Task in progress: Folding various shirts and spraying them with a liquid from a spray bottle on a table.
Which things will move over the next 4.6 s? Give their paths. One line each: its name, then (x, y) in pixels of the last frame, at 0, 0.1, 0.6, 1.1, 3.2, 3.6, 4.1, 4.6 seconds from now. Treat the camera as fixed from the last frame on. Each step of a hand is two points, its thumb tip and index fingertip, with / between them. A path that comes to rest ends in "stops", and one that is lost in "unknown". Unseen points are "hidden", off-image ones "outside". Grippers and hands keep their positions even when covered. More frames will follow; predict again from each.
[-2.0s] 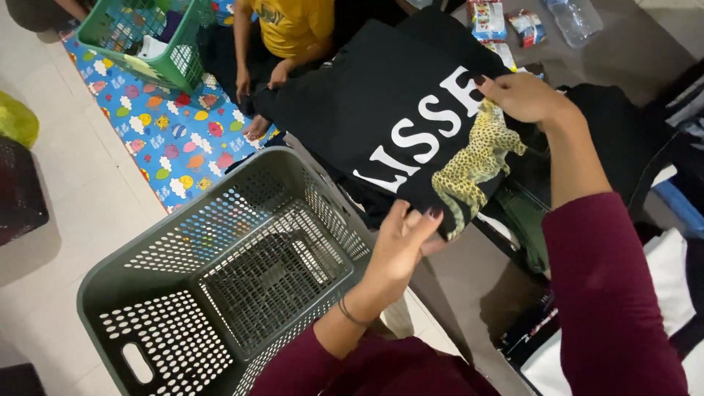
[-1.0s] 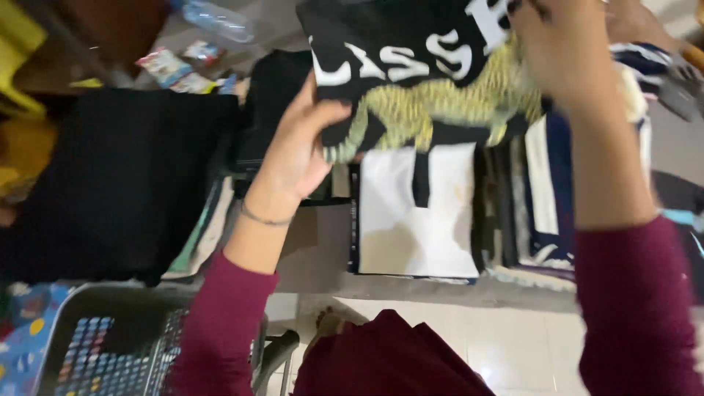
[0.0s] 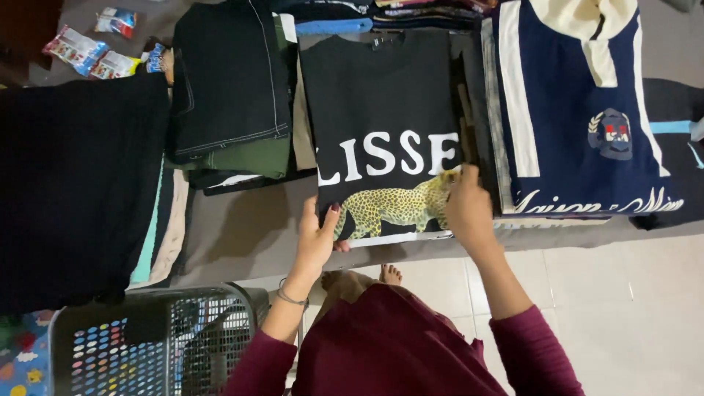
clear spray bottle with pink nozzle: (699, 129) (699, 129) (699, 129) hidden (678, 234) (453, 261) (424, 270) (460, 270)
left hand: (336, 207)/(327, 197) (335, 210)/(329, 203) (340, 222)/(314, 201) (415, 221)/(419, 205) (352, 242)/(340, 215) (315, 283)/(311, 261) (290, 309)/(291, 290) (398, 276)/(411, 265)
right hand: (456, 186)/(460, 171) (466, 191)/(471, 170) (451, 198)/(453, 165) (335, 121)/(339, 77) (635, 254)/(639, 230) (444, 236)/(442, 211) (421, 238)/(422, 233) (444, 250)/(445, 237)

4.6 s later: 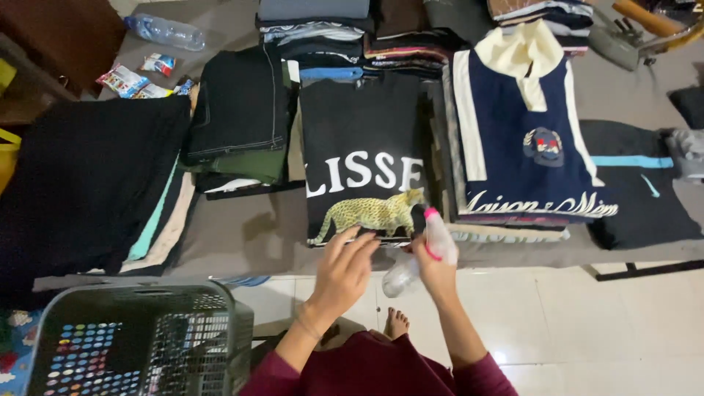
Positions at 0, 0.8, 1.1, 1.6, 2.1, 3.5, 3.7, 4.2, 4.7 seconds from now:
black LISSE leopard T-shirt: (364, 160) (363, 119) (363, 118) (368, 117) (368, 159) stops
clear spray bottle with pink nozzle: (424, 253) (419, 246) (412, 255) (432, 246) (424, 239) hidden hidden hidden hidden
left hand: (367, 253)/(377, 240) (374, 146)/(374, 138) (365, 134)/(367, 125) (375, 147)/(378, 144) (351, 241)/(353, 224) (286, 269)/(288, 257) (253, 268)/(251, 255) (241, 194)/(237, 189) (214, 172)/(227, 183)
right hand: (413, 241)/(415, 231) (414, 228)/(417, 213) (398, 247)/(400, 241) (419, 235)/(421, 234) (402, 229)/(408, 223) (553, 161)/(570, 151) (396, 189)/(386, 158) (252, 132)/(288, 142) (238, 126)/(271, 136)

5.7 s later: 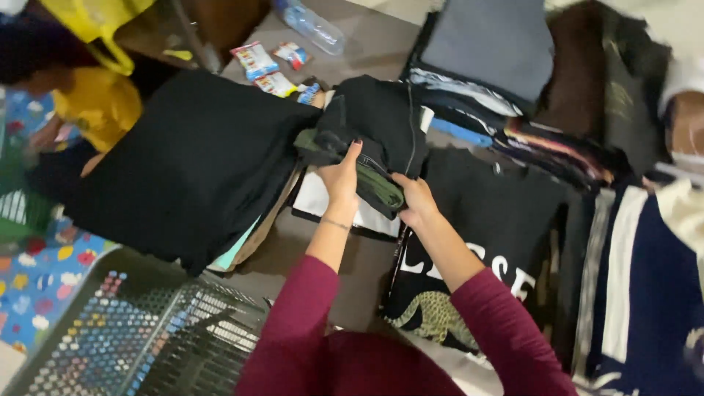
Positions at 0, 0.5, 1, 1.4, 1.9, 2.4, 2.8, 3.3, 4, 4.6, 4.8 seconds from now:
stack of folded black and green pants: (368, 137) (406, 74) (203, 151) (198, 163) stops
white collared shirt: (324, 200) (324, 200) (324, 200) (324, 200) (347, 163) (481, 196) (518, 268) (501, 269) (519, 253) (499, 258) (505, 260)
left hand: (357, 134)/(325, 141) (250, 51)/(251, 41) (121, 191)/(134, 189) (163, 246)/(95, 235) (333, 191)/(359, 188) (374, 175)/(402, 175) (427, 173)/(446, 179) (460, 171)/(455, 180) (443, 214)/(440, 223) (420, 308)/(409, 305) (413, 279)/(405, 253)
right hand: (382, 166)/(389, 172) (435, 125)/(394, 111) (298, 141)/(301, 134) (364, 218)/(336, 195) (392, 208)/(367, 190) (525, 326)/(475, 280) (477, 375)/(482, 329) (528, 255)/(530, 255) (528, 268)/(543, 266) (519, 322)/(526, 316) (514, 324)/(531, 309)

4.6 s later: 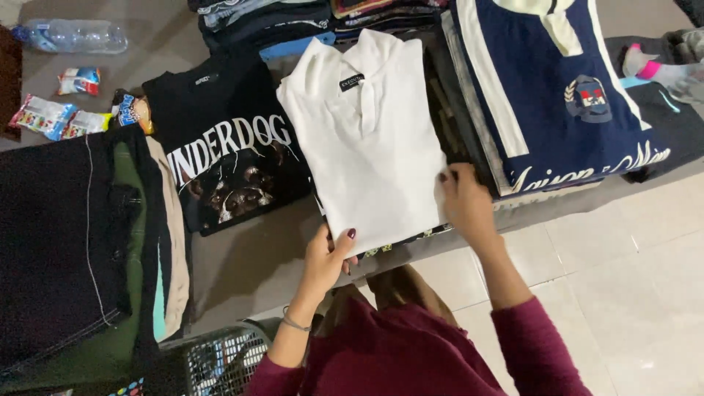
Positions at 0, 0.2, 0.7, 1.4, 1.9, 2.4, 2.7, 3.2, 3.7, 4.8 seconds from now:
white collared shirt: (365, 143) (365, 142) (367, 154) (371, 155) (376, 157) (372, 157) (372, 153) (372, 144) (387, 148) (369, 141)
left hand: (355, 229)/(349, 231) (334, 210)/(312, 193) (334, 85)/(326, 85) (307, 72)/(306, 63) (311, 47)/(310, 40) (408, 42)/(411, 39) (372, 25)/(377, 19) (436, 221)/(431, 188) (287, 89)/(284, 96) (352, 249)/(359, 223)
right hand: (448, 176)/(452, 167) (444, 181)/(450, 159) (360, 83)/(367, 57) (344, 82)/(345, 64) (390, 77)/(381, 53) (454, 213)/(456, 204) (460, 200)/(457, 176) (367, 97)/(368, 95) (431, 298)/(428, 289) (452, 207)/(425, 190)

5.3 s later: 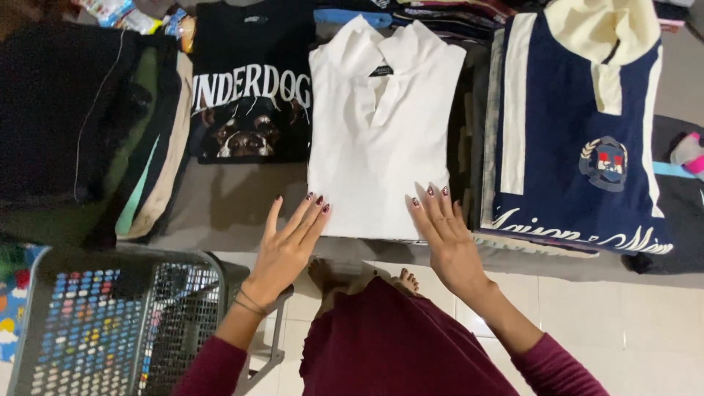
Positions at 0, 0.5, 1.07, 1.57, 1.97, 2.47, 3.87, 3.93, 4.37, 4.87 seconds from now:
clear spray bottle with pink nozzle: (690, 154) (690, 154) outside (599, 215) (447, 259) (403, 265) (594, 328) outside (672, 193) hidden
left hand: (311, 232)/(331, 213) (407, 189)/(388, 143) (421, 204)/(399, 146) (428, 209)/(415, 158) (406, 277)/(416, 249) (280, 281)/(290, 268) (405, 203)/(414, 190) (395, 202)/(399, 189) (352, 186)/(353, 170) (240, 177)/(232, 167)
right hand: (435, 232)/(409, 205) (488, 292)/(473, 255) (701, 186)/outside unknown

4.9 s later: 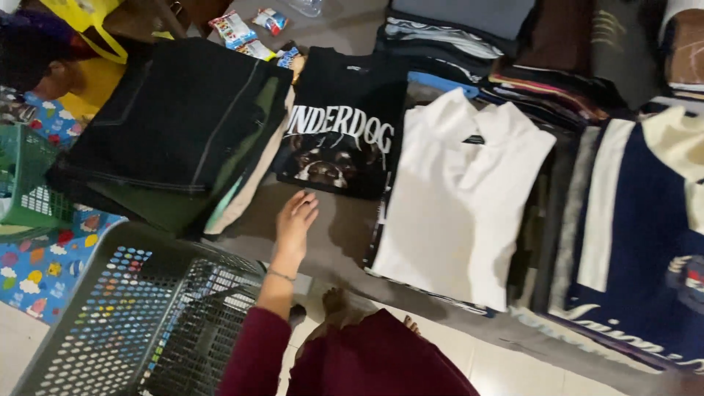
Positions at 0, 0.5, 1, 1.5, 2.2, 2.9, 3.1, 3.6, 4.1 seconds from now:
black UNDERDOG T-shirt: (343, 123) (335, 123) (322, 91) (455, 159) (448, 207) (446, 200) (447, 198) (444, 203) (444, 203)
left hand: (310, 205)/(303, 194) (300, 148)/(308, 161) (281, 99)/(314, 112) (360, 76)/(407, 86) (416, 118)/(417, 124) (407, 144)/(405, 150) (392, 203)/(384, 191) (394, 229)/(388, 207) (476, 282)/(484, 253)

